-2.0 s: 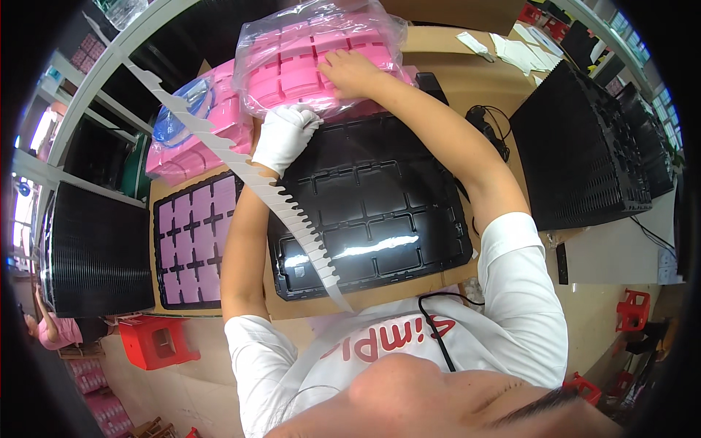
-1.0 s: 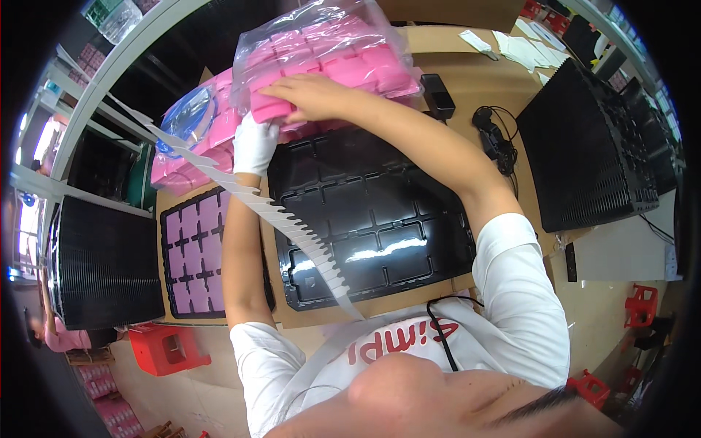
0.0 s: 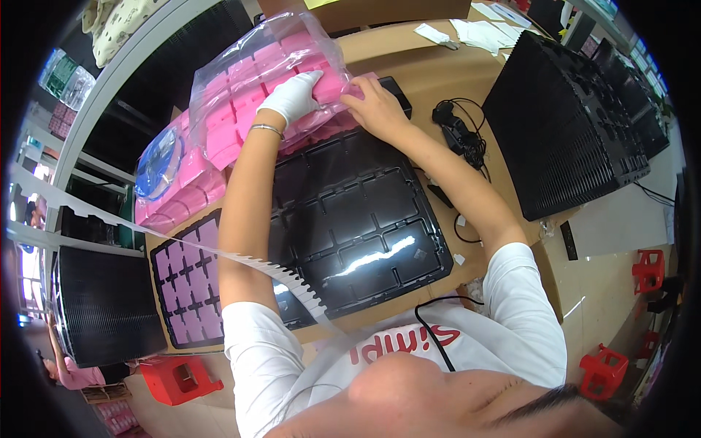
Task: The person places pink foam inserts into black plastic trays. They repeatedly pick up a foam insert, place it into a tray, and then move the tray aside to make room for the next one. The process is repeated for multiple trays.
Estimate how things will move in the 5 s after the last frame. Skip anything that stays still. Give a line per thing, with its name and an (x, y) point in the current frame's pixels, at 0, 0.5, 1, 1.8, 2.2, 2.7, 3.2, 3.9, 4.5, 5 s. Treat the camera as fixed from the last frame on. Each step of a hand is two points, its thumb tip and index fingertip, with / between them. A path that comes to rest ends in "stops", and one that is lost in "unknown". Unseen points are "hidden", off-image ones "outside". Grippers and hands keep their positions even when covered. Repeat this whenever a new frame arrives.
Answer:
pink foam insert sheet: (268, 88) (272, 80) (264, 96) (267, 99) (267, 88) (277, 132) (318, 177) (320, 220) (329, 219) (328, 221)
left hand: (322, 100)/(319, 71) (318, 91)/(308, 66) (249, 133)/(243, 155) (292, 183)/(281, 190) (296, 136)/(296, 115) (273, 217)/(267, 191) (249, 245)/(258, 239) (274, 285)/(281, 288) (274, 286)/(278, 289) (265, 293)/(265, 310)
right hand: (353, 109)/(350, 101) (346, 78)/(345, 73) (308, 103)/(304, 92) (268, 134)/(268, 128) (242, 133)/(245, 123) (352, 135)/(355, 132) (400, 189)/(403, 169) (417, 234)/(416, 225) (423, 238)/(422, 231) (432, 227)/(438, 221)

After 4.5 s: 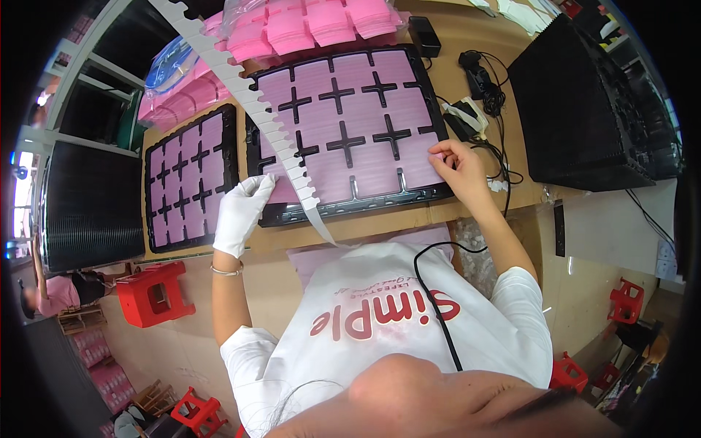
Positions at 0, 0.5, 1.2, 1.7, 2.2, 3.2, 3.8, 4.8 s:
pink foam insert sheet: (342, 120) (341, 121) (343, 119) (343, 119) (343, 119) (343, 119) (298, 126) (185, 181)
black plastic tray: (343, 129) (343, 129) (343, 129) (343, 129) (343, 129) (345, 126) (301, 131) (188, 184)
left hand: (271, 179)/(273, 186) (260, 183)/(255, 206) (276, 109)/(281, 94) (273, 215)/(281, 201) (272, 210)/(276, 201) (253, 162)/(248, 159) (217, 173)/(211, 162) (238, 207)/(217, 180)
right hand: (431, 161)/(432, 154) (443, 150)/(449, 148) (398, 75)/(402, 64) (447, 188)/(433, 171) (448, 177)/(436, 171) (445, 116)/(444, 105) (480, 121)/(469, 100) (475, 154)/(461, 121)

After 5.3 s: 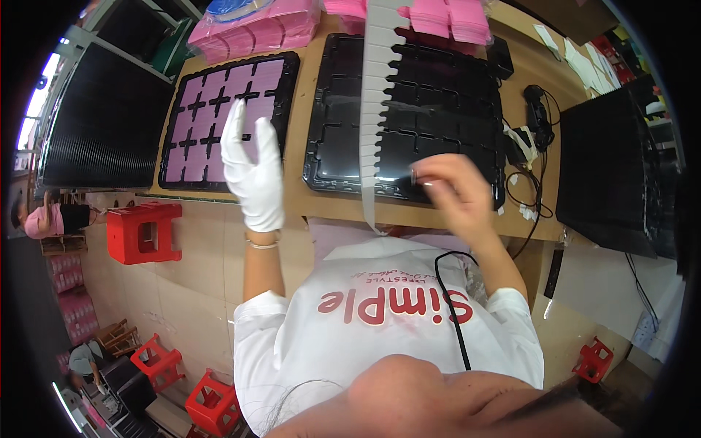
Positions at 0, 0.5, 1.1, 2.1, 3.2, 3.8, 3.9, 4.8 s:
long white strip of adhesive tabs: (375, 99) (375, 99) (320, 107) (311, 85) (271, 116) (272, 117) (274, 116) (295, 72)
left hand: (266, 125)/(243, 107) (366, 159)/(327, 119) (344, 142)/(341, 141) (330, 130)/(326, 130) (293, 164)/(290, 164) (301, 154)/(299, 158) (301, 154)/(299, 157) (345, 137)/(338, 131)
right hand: (430, 186)/(424, 167) (334, 246)/(339, 244) (373, 180)/(377, 175) (346, 59)/(350, 56) (337, 154)/(340, 149) (345, 165)/(346, 160) (346, 160)/(346, 156) (472, 75)/(475, 75)

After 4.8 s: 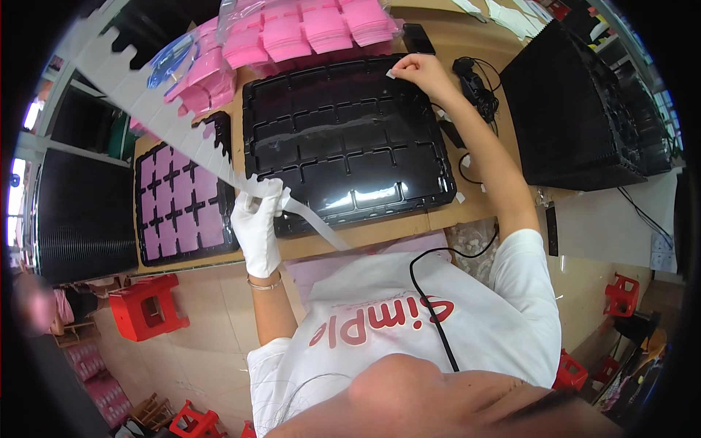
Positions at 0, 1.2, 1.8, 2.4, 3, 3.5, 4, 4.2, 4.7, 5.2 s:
long white strip of adhesive tabs: (203, 148) (284, 136) (250, 186) (242, 196) (145, 265) (160, 190) (239, 149) stops
left hand: (276, 184)/(270, 179) (344, 182)/(337, 179) (301, 212)/(287, 218) (292, 215)/(287, 212) (275, 293)/(272, 294) (282, 288)/(276, 288) (172, 193)/(161, 192) (247, 122)/(238, 119) (329, 88)/(326, 81) (342, 81)/(340, 72)
right hand: (391, 74)/(395, 72) (355, 199)/(355, 191) (429, 177)/(432, 172) (472, 187)/(475, 183) (510, 247)/(515, 250) (330, 33)/(326, 16) (330, 40)/(316, 8) (323, 42)/(311, 18) (325, 36)/(328, 33) (324, 38)/(324, 29)

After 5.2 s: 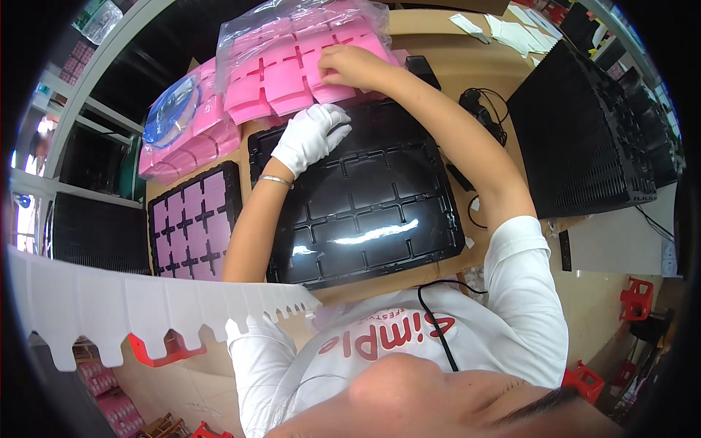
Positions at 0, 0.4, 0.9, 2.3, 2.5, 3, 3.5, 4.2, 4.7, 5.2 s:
pink foam insert sheet: (301, 60) (302, 58) (306, 98) (347, 188) (348, 189) (348, 188) (348, 188) (348, 188) (211, 215) (193, 233)
black plastic tray: (355, 192) (355, 192) (355, 192) (355, 192) (355, 192) (355, 192) (355, 192) (355, 192) (217, 219) (201, 237)
left hand: (347, 130)/(345, 119) (354, 120)/(352, 91) (314, 174)/(309, 140) (277, 269)/(263, 253) (253, 262)/(241, 256) (292, 172)/(279, 148) (292, 235)/(295, 212) (254, 258)/(257, 254) (148, 265)/(142, 258) (162, 273)/(144, 275)
right hand: (326, 82)/(325, 72) (320, 60)/(325, 53) (374, 126)/(379, 116) (435, 220)/(443, 195) (439, 214)/(446, 196) (391, 134)/(389, 112) (425, 208)/(408, 194) (453, 220)/(455, 187) (490, 216)/(481, 178) (475, 220)/(470, 182)

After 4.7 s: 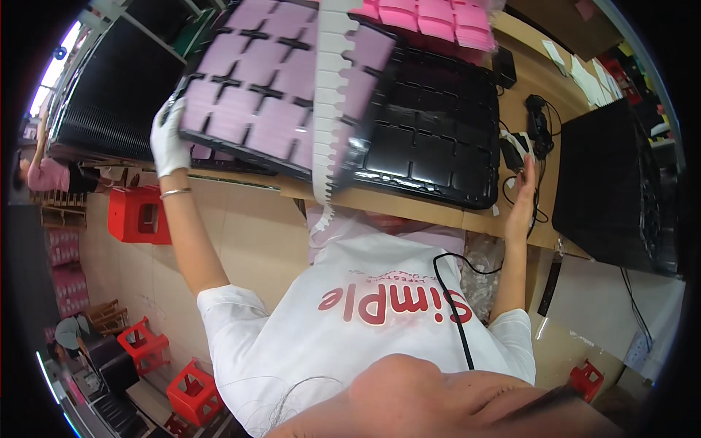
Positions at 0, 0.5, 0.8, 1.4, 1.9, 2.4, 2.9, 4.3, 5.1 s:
pink foam insert sheet: (279, 74) (237, 100) stops
black plastic tray: (282, 82) (242, 107) stops
long white strip of adhesive tabs: (329, 104) (329, 104) (329, 104) (329, 104) (303, 99) (332, 101) (294, 94) (300, 98) (280, 111)
left hand: (182, 102)/(177, 98) (182, 131)/(162, 127) (287, 153)/(286, 130) (283, 149)/(280, 126) (326, 126)/(323, 124) (320, 121)/(327, 123) (277, 117)/(284, 114) (308, 130)/(315, 134) (262, 140)/(268, 136)
right hand: (528, 185)/(528, 156) (518, 180)/(519, 153) (496, 180)/(499, 149) (480, 186)/(472, 157) (352, 199)/(351, 149) (354, 177)/(355, 172) (358, 189)/(362, 184) (388, 89)/(377, 92) (341, 171)/(343, 166)

